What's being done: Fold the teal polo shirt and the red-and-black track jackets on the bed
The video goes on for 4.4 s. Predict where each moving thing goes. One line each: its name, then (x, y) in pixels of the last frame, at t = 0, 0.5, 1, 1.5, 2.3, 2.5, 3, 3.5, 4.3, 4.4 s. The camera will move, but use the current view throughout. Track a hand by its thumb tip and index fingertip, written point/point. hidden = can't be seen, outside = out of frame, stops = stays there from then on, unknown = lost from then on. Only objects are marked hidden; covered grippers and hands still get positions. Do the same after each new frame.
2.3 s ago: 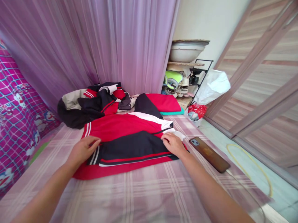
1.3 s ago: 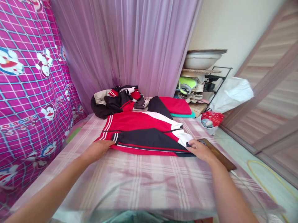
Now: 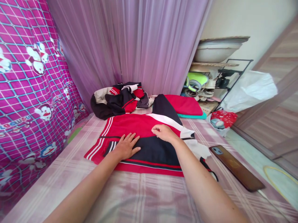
left hand: (140, 148)/(140, 137) (140, 135)/(139, 131) (148, 120)/(145, 117) (147, 116)/(144, 116) (145, 111)/(146, 111) (146, 114)/(145, 114) (150, 121)/(149, 117) stops
right hand: (153, 130)/(151, 133) (163, 123)/(162, 123) (161, 123)/(160, 123) (163, 122)/(161, 122) (162, 123)/(159, 123) (163, 124)/(162, 121) (164, 124)/(162, 121) (162, 127)/(161, 124) stops

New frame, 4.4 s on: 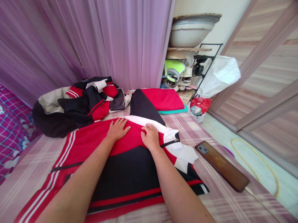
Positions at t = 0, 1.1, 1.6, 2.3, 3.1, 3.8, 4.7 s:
red, black and white track jacket: (126, 156) (127, 158) (126, 157) (127, 152) (126, 160) (125, 161) (126, 174)
left hand: (129, 126)/(127, 120) (121, 153)/(120, 142) (122, 154)/(121, 143) (122, 156)/(122, 144) (113, 149)/(116, 150) (103, 145)/(108, 138) (68, 163)/(77, 158)
right hand: (142, 132)/(140, 129) (154, 142)/(150, 142) (152, 124)/(148, 123) (140, 100)/(141, 100) (157, 115)/(156, 116) (134, 116)/(136, 116) (157, 147)/(163, 152)

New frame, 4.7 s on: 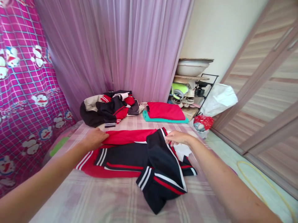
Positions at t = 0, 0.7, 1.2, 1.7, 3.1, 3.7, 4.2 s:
left hand: (103, 141)/(107, 140) (102, 140)/(103, 138) (106, 136)/(106, 134) (109, 131)/(107, 129) (122, 136)/(122, 129) (121, 137)/(120, 130) (121, 137)/(119, 130)
right hand: (163, 139)/(167, 144) (170, 132)/(167, 128) (163, 132)/(161, 127) (169, 127)/(168, 125) (145, 133)/(145, 129) (169, 126)/(167, 125) (172, 126)/(172, 126)

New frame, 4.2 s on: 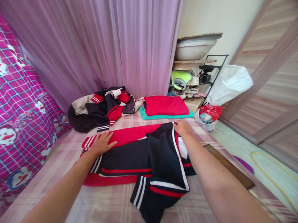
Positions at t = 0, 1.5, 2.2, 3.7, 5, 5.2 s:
red, black and white track jacket: (142, 155) (137, 157) (137, 151) stops
left hand: (116, 142)/(113, 133) (106, 149)/(105, 144) (94, 125)/(90, 126) (126, 145)/(127, 140) (113, 139)/(112, 129) (114, 137)/(113, 132)
right hand: (173, 124)/(174, 123) (171, 138)/(167, 136) (169, 125)/(167, 126) (162, 132)/(157, 129) (156, 132)/(155, 127) (158, 133)/(156, 129)

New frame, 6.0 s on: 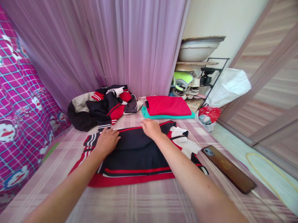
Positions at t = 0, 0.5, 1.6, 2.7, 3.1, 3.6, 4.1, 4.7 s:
left hand: (120, 137)/(121, 134) (122, 140)/(122, 132) (139, 141)/(140, 140) (153, 152)/(154, 145) (123, 140)/(119, 132) (124, 140)/(120, 131) unknown
right hand: (141, 125)/(140, 123) (156, 129)/(157, 124) (169, 128)/(166, 128) (157, 129)/(159, 125) (155, 133)/(155, 128) (147, 134)/(148, 129) (150, 129)/(152, 123) (144, 138)/(145, 130)

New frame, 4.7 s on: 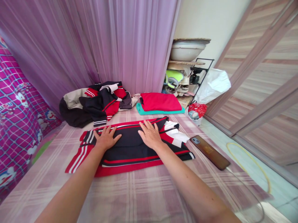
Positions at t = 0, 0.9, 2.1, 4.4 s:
red, black and white track jacket: (130, 145) (137, 143) (137, 145) (140, 146)
left hand: (120, 134)/(116, 127) (100, 139)/(98, 131) (80, 148)/(83, 144) (88, 135)/(84, 133)
right hand: (139, 132)/(140, 124) (150, 137)/(150, 131) (159, 148)/(156, 145) (78, 183)/(86, 168)

